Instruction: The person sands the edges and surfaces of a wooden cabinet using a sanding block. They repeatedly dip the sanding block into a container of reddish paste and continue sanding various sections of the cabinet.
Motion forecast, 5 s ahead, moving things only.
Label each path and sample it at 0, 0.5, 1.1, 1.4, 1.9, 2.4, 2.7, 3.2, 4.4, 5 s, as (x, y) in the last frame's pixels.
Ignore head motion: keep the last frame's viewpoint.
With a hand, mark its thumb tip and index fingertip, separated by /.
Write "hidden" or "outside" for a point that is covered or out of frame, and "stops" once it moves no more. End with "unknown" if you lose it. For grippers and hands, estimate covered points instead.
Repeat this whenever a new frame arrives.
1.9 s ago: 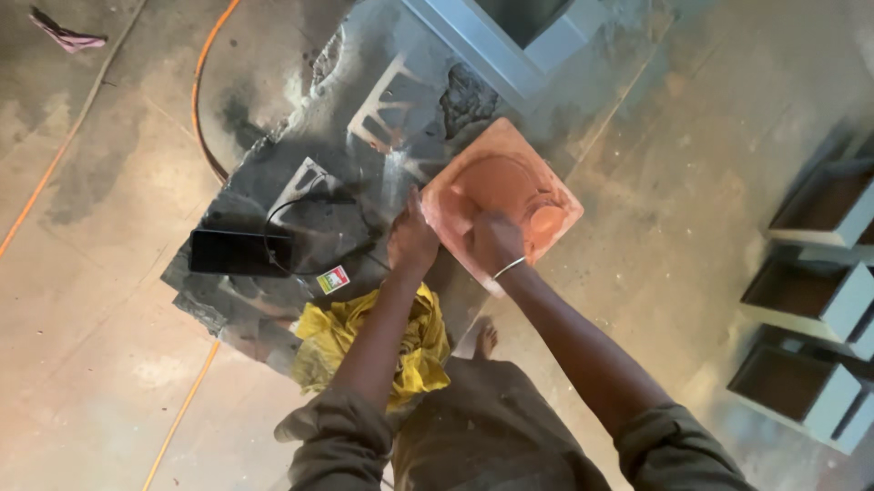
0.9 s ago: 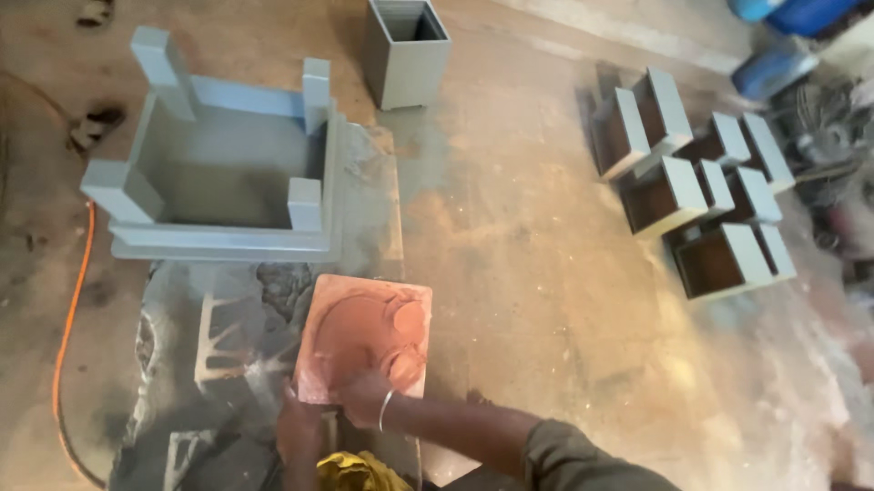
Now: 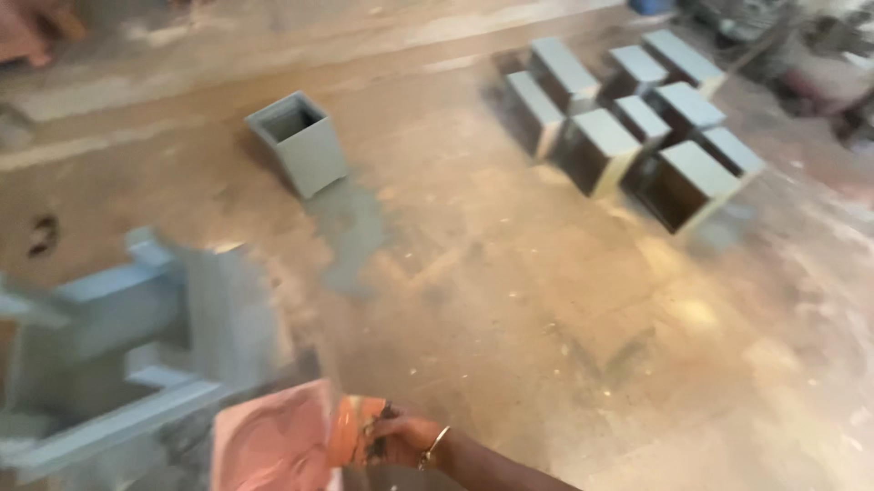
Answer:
flat scraper coated in reddish paste: (361, 430) (682, 353) (873, 320) outside outside outside outside outside outside outside
left hand: (314, 443)/(307, 436) (590, 369)/(598, 364) (705, 298)/(705, 308) outside outside outside outside outside outside outside
right hand: (375, 428)/(365, 418) (701, 366)/(694, 359) outside outside outside outside outside outside outside outside

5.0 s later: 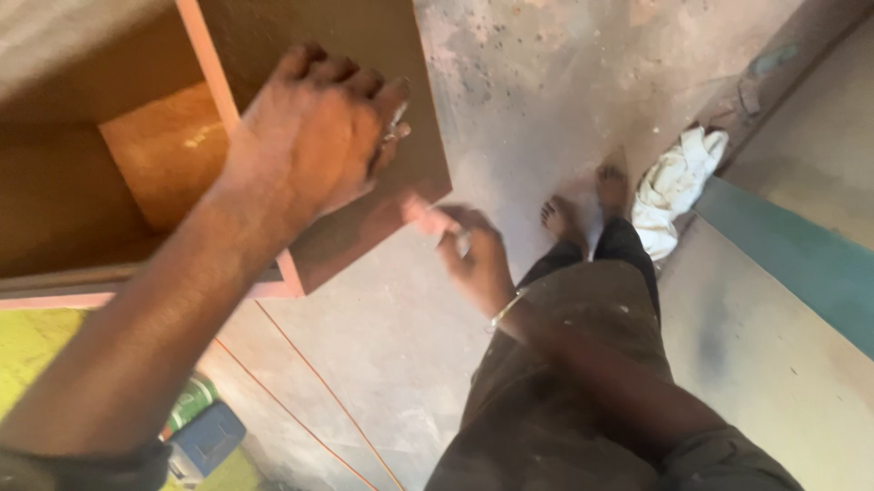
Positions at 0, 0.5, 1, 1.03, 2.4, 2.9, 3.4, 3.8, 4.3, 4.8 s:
flat scraper coated in reddish paste: (430, 218) (437, 196) (367, 257) (389, 239) (448, 205) (419, 184) (414, 221) (448, 182) (462, 146) (443, 95)
left hand: (396, 131)/(387, 88) (395, 121)/(400, 77) (387, 101)/(416, 55) (385, 105)/(414, 58) (411, 167)/(415, 127) (405, 132)/(415, 106) (411, 126)/(417, 110) (406, 113)/(404, 93) (389, 130)/(387, 108) (386, 139)/(388, 108)
right hand: (437, 235)/(419, 216) (440, 209)/(437, 200) (391, 276)/(364, 237) (401, 262)/(378, 220) (443, 196)/(432, 192) (413, 218)/(412, 197) (418, 232)/(415, 224) (452, 187)/(446, 179) (463, 156)/(448, 122) (455, 106)/(435, 94)

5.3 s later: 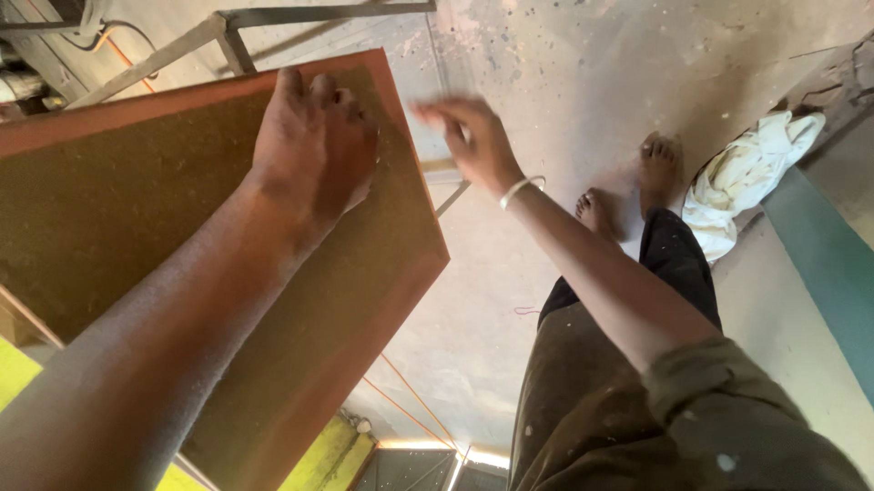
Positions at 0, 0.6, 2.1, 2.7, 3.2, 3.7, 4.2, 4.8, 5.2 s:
flat scraper coated in reddish paste: (430, 115) (395, 55) (484, 181) (407, 100) (409, 69) (401, 55) (390, 109) (351, 42) (365, 46)
left hand: (354, 163)/(341, 134) (369, 165)/(355, 143) (363, 125)/(336, 101) (333, 99)/(322, 76) (349, 104)/(335, 71) (344, 82)/(340, 49) (325, 71)/(302, 2) (289, 24)/outside (258, 14)/outside
right hand: (442, 135)/(416, 114) (435, 80)/(403, 51) (480, 182)/(476, 184) (429, 93)/(417, 76) (428, 47)/(431, 67) (412, 45)/(415, 66) (412, 121)/(399, 96) (373, 31)/(372, 53) (366, 73)/(355, 40)

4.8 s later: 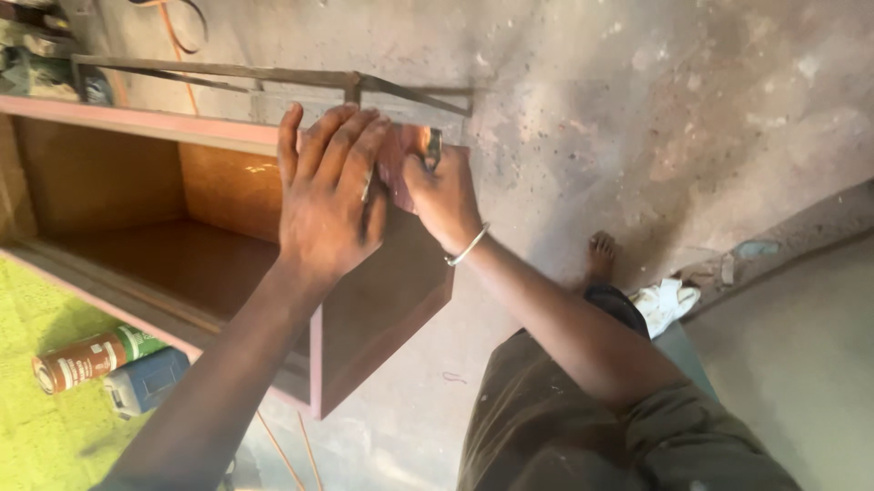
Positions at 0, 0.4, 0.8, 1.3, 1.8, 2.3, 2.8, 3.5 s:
flat scraper coated in reddish paste: (407, 161) (418, 175) (436, 182) (410, 179) (435, 193) (417, 151) (505, 198) (438, 223)
left hand: (376, 186)/(378, 118) (356, 172)/(348, 111) (280, 199)/(264, 153) (254, 194)/(243, 147) (268, 211)/(260, 166) (276, 215)/(255, 162) (427, 286)/(410, 241) (518, 345)/(516, 323)
right hand: (427, 159)/(421, 174) (412, 196)/(412, 167) (433, 172)/(431, 189) (394, 178)/(384, 151) (431, 177)/(432, 194) (435, 149)/(431, 151) (513, 192)/(510, 195) (463, 229)/(467, 236)

